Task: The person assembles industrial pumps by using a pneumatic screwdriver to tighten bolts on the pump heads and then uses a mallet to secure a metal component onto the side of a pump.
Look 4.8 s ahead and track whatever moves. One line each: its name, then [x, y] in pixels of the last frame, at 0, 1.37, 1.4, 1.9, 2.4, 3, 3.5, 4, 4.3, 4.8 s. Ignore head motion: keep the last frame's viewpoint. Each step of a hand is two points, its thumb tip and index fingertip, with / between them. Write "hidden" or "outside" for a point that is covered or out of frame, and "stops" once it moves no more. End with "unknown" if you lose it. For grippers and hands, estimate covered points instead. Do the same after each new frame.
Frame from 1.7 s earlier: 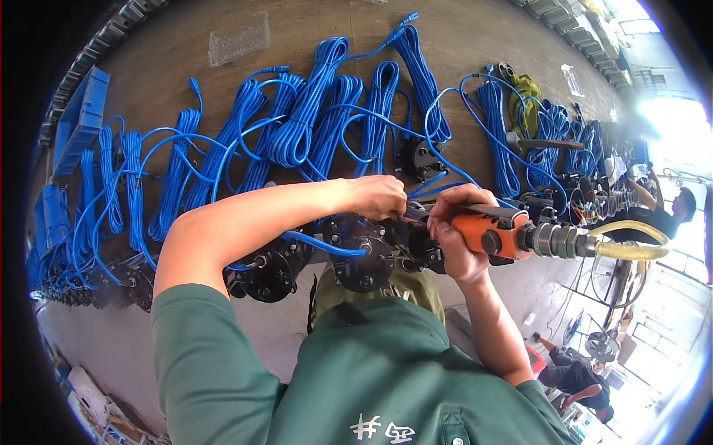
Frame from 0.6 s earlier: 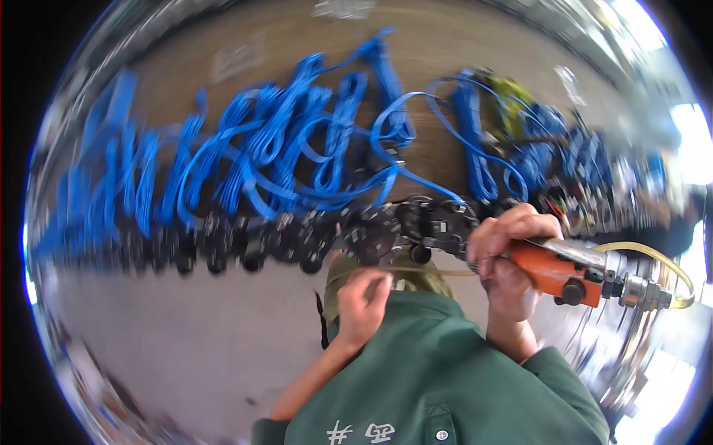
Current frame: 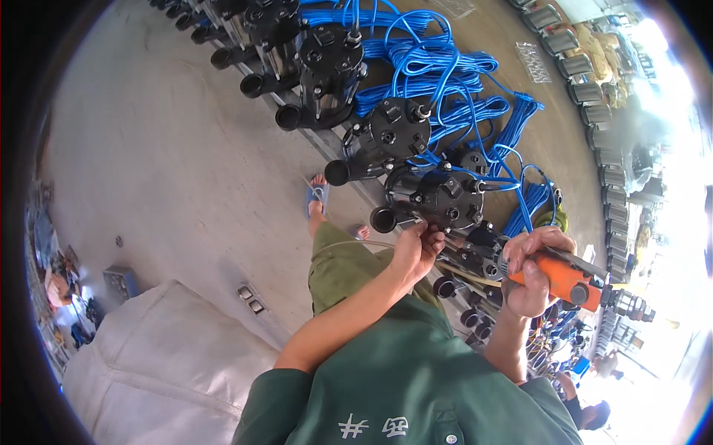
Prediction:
orange pneumatic screwdriver: [563, 279] [503, 218] [502, 215] [559, 230] [534, 189] [498, 206] [525, 170] [531, 155] [561, 189] [612, 268]
black pump with blue cable: [442, 199] [422, 207] [422, 204] [412, 187] [419, 185] [424, 204] [445, 208] [443, 202] [449, 211] [444, 209]
left hand: [423, 223]/[430, 220] [425, 230]/[394, 180] [427, 229]/[397, 176] [407, 211]/[392, 183] [416, 212]/[395, 187] [425, 226]/[403, 177] [426, 237]/[425, 176] [426, 230]/[423, 170] [431, 238]/[425, 177] [424, 230]/[421, 173]
right hand: [529, 265]/[547, 235] [458, 212]/[469, 187] [450, 207]/[461, 183] [533, 199]/[544, 185] [512, 185]/[518, 181] [447, 197]/[450, 173] [487, 156]/[492, 138] [487, 141]/[490, 126] [521, 168]/[535, 136] [588, 256]/[597, 224]

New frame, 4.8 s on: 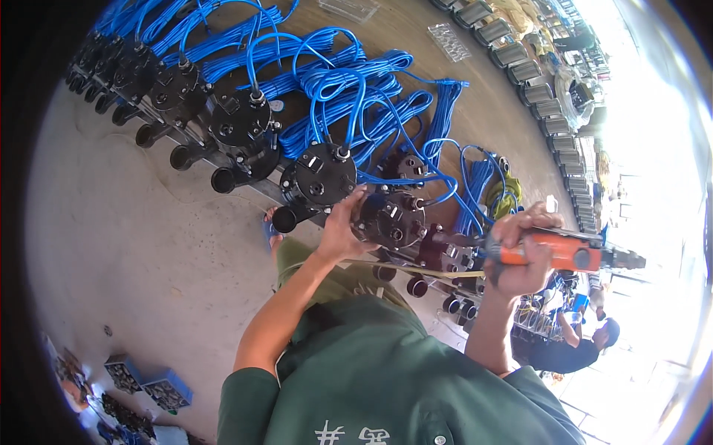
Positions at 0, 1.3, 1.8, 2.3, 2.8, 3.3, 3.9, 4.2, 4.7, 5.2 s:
orange pneumatic screwdriver: [557, 250] [474, 268] [555, 297] [538, 285] [560, 288] [569, 284] [555, 299] [527, 282] [490, 268] [583, 301]
left hand: [378, 241]/[360, 191] [373, 238]/[358, 190] [369, 236]/[352, 187] [383, 254]/[382, 243] [378, 252]/[379, 246] [478, 295]/[493, 274] [396, 273]/[393, 264] [381, 250]/[381, 242] [382, 251]/[382, 244] [429, 266]/[431, 259]
right hand: [530, 245]/[535, 213] [437, 259]/[442, 241] [529, 283]/[539, 258] [521, 276]/[529, 250] [543, 276]/[548, 263] [562, 282]/[569, 251] [535, 289]/[540, 264] [500, 278]/[498, 250] [452, 266]/[454, 250] [563, 286]/[574, 252]

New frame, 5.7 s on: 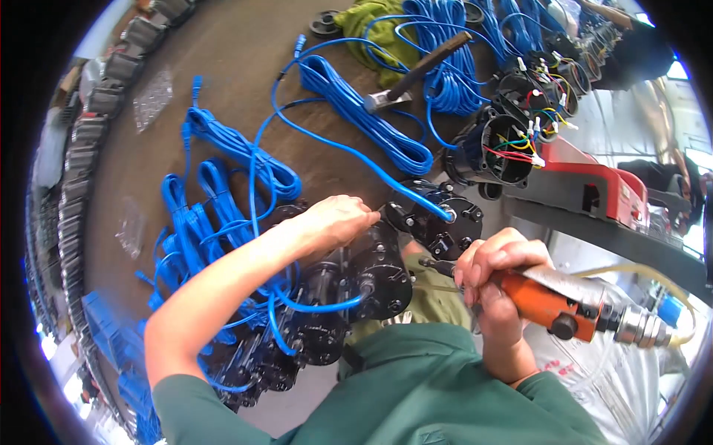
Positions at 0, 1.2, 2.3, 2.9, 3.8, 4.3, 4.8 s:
orange pneumatic screwdriver: [551, 305] [419, 424] [559, 434] [536, 348] [531, 327] [478, 305] outside
left hand: [354, 233]/[369, 221] [345, 256]/[343, 252] [322, 392]/[313, 392] [404, 243]/[407, 234] [404, 244]/[409, 235] [396, 249]/[406, 242] [403, 323]/[400, 316]
right hand: [478, 286]/[492, 258] [376, 379]/[368, 361] [500, 402]/[533, 376] [485, 345]/[478, 315] [479, 319]/[475, 302] [426, 314]/[407, 296] outside

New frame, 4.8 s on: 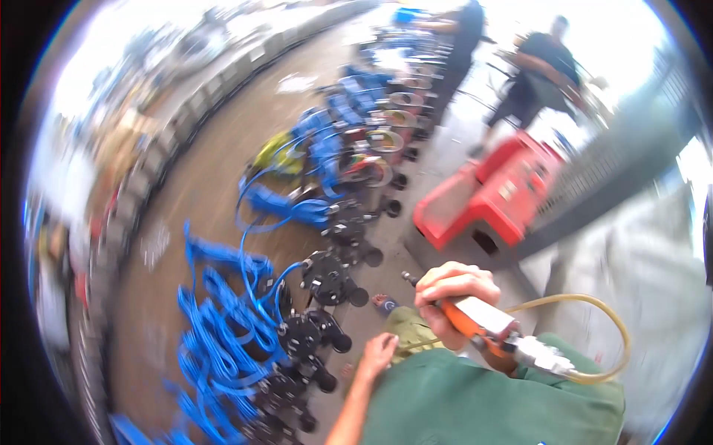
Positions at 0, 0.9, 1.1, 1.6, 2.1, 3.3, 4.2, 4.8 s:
orange pneumatic screwdriver: [481, 325] outside outside outside outside outside outside outside
left hand: [399, 338]/[397, 337] [344, 436]/[341, 439] outside outside outside outside outside outside
right hand: [428, 304]/[433, 295] outside outside outside outside outside outside outside

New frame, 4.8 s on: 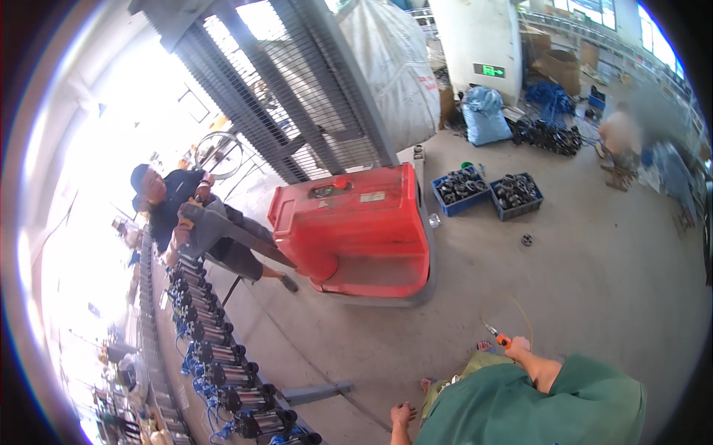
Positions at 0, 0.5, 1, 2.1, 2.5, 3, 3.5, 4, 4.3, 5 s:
orange pneumatic screwdriver: [504, 340] [499, 344] [495, 338] [494, 343] [484, 342] [482, 339] [487, 335] [494, 336] [491, 337] [485, 336]
left hand: [396, 402]/[397, 404] [407, 412]/[409, 414] [415, 412]/[414, 415] [410, 413]/[409, 417] [403, 411]/[404, 414] [406, 412]/[408, 415] [407, 405]/[409, 408] [409, 405]/[410, 408] stops
right hand: [498, 357]/[502, 354] [502, 355]/[507, 350] [502, 349]/[505, 345] [500, 355]/[504, 350] [489, 353]/[493, 349] [487, 350]/[491, 345] [493, 346]/[496, 341] [497, 347]/[503, 342] [495, 347]/[500, 342] [490, 347]/[494, 340]

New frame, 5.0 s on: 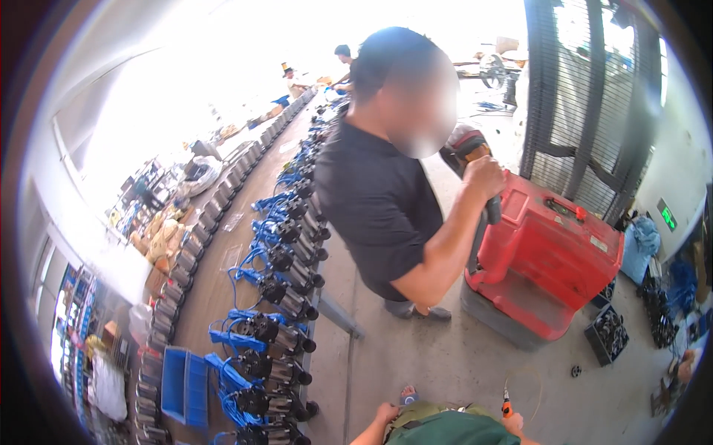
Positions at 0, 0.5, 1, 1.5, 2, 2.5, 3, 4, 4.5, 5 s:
orange pneumatic screwdriver: [507, 409] [505, 410] [494, 416] [491, 421] [482, 413] [446, 380] [406, 304] [358, 166] [344, 153] [333, 124]
left hand: [399, 407]/[397, 410] [402, 405]/[396, 412] [396, 408]/[391, 412] [393, 407]/[388, 409] [387, 402]/[384, 405] [368, 400]/[368, 403] [372, 332]/[375, 334] [347, 187]/[322, 199] [337, 192]/[315, 200] [327, 193]/[319, 202]
right hand: [501, 421]/[508, 419] [501, 420]/[506, 419] [492, 418]/[502, 424] [490, 422]/[497, 429] [483, 418]/[486, 422] [448, 389]/[449, 382] [399, 307]/[398, 296] [350, 174]/[347, 170] [341, 160]/[335, 159] [330, 134]/[326, 134]

